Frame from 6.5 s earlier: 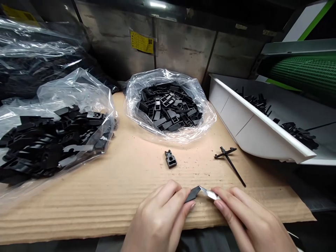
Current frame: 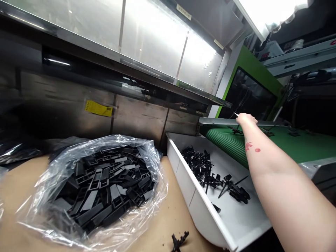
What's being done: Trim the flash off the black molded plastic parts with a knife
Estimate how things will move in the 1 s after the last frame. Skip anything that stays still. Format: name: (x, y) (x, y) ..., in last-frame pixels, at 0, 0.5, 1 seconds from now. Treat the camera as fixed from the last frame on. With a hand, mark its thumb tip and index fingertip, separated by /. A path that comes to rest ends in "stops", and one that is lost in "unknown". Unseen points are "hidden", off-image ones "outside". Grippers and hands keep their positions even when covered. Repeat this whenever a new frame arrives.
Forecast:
metal trimming knife: (237, 115) (240, 113) outside
black plastic runner sprue: (239, 129) (229, 119) outside
right hand: (234, 117)/(237, 115) (231, 109)/(228, 110) unknown

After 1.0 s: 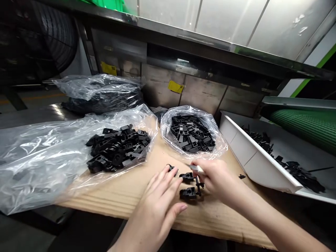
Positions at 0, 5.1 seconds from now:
black plastic runner sprue: (198, 184) (242, 178)
black plastic hook part: (188, 193) (210, 194)
black plastic hook part: (186, 177) (193, 175)
left hand: (181, 202)/(184, 179) (212, 195)/(213, 186)

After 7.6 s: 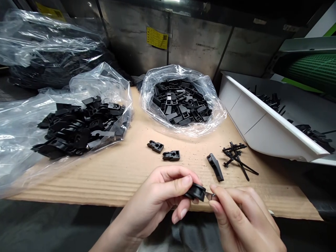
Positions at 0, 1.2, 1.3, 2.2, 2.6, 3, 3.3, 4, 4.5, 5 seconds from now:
metal trimming knife: (211, 196) (213, 193) (214, 193) (221, 197) (212, 197) (216, 193) (218, 190) (216, 202) (220, 201) (228, 201)
black plastic hook part: (195, 192) (198, 191) (199, 192) (200, 193) (202, 199) (198, 193) (195, 190) (193, 191) (196, 190) (201, 184)
left hand: (199, 178)/(199, 187) (201, 180)/(202, 187) (201, 182)/(203, 190) (196, 186)/(201, 191) (199, 193)/(204, 198) (197, 182)/(198, 186) (197, 175)/(197, 183) (196, 176)/(196, 183) (196, 174)/(198, 182) (199, 186)/(206, 176)
right hand: (212, 199)/(210, 190) (214, 198)/(212, 191) (217, 196)/(215, 190) (225, 204)/(217, 202) (218, 204)/(212, 210) (211, 232)/(210, 248) (219, 200)/(209, 192) (208, 196)/(201, 195) (210, 184)/(207, 188) (222, 176)/(217, 173)

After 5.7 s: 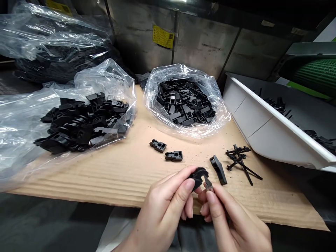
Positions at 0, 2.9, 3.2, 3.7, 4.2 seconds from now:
metal trimming knife: (208, 185) (209, 188) (207, 189) (207, 194) (206, 199)
black plastic hook part: (158, 146) (203, 189) (202, 188) (196, 183) (198, 190)
left hand: (190, 182)/(202, 170) (193, 193)/(211, 180) (191, 194)/(209, 180) (189, 189)/(205, 176) (189, 195)/(206, 182)
right hand: (210, 200)/(212, 183) (214, 194)/(206, 201) (212, 193)/(205, 205) unknown

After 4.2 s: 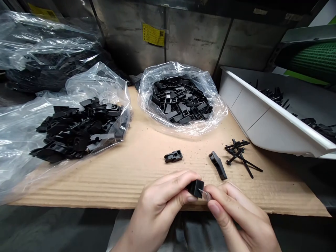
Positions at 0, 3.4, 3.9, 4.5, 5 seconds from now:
metal trimming knife: (206, 195) (205, 193) (210, 212) (208, 197) (221, 185)
black plastic hook part: (196, 188) (192, 188) (196, 193) (191, 186) (198, 197)
left hand: (189, 193)/(205, 179) (190, 188)/(203, 185) (193, 191)/(206, 196) (191, 188)/(199, 188) (198, 193)/(207, 195)
right hand: (212, 206)/(201, 192) (210, 203)/(201, 198) (207, 216)/(212, 241) (207, 208)/(198, 191) (214, 197)/(212, 186)

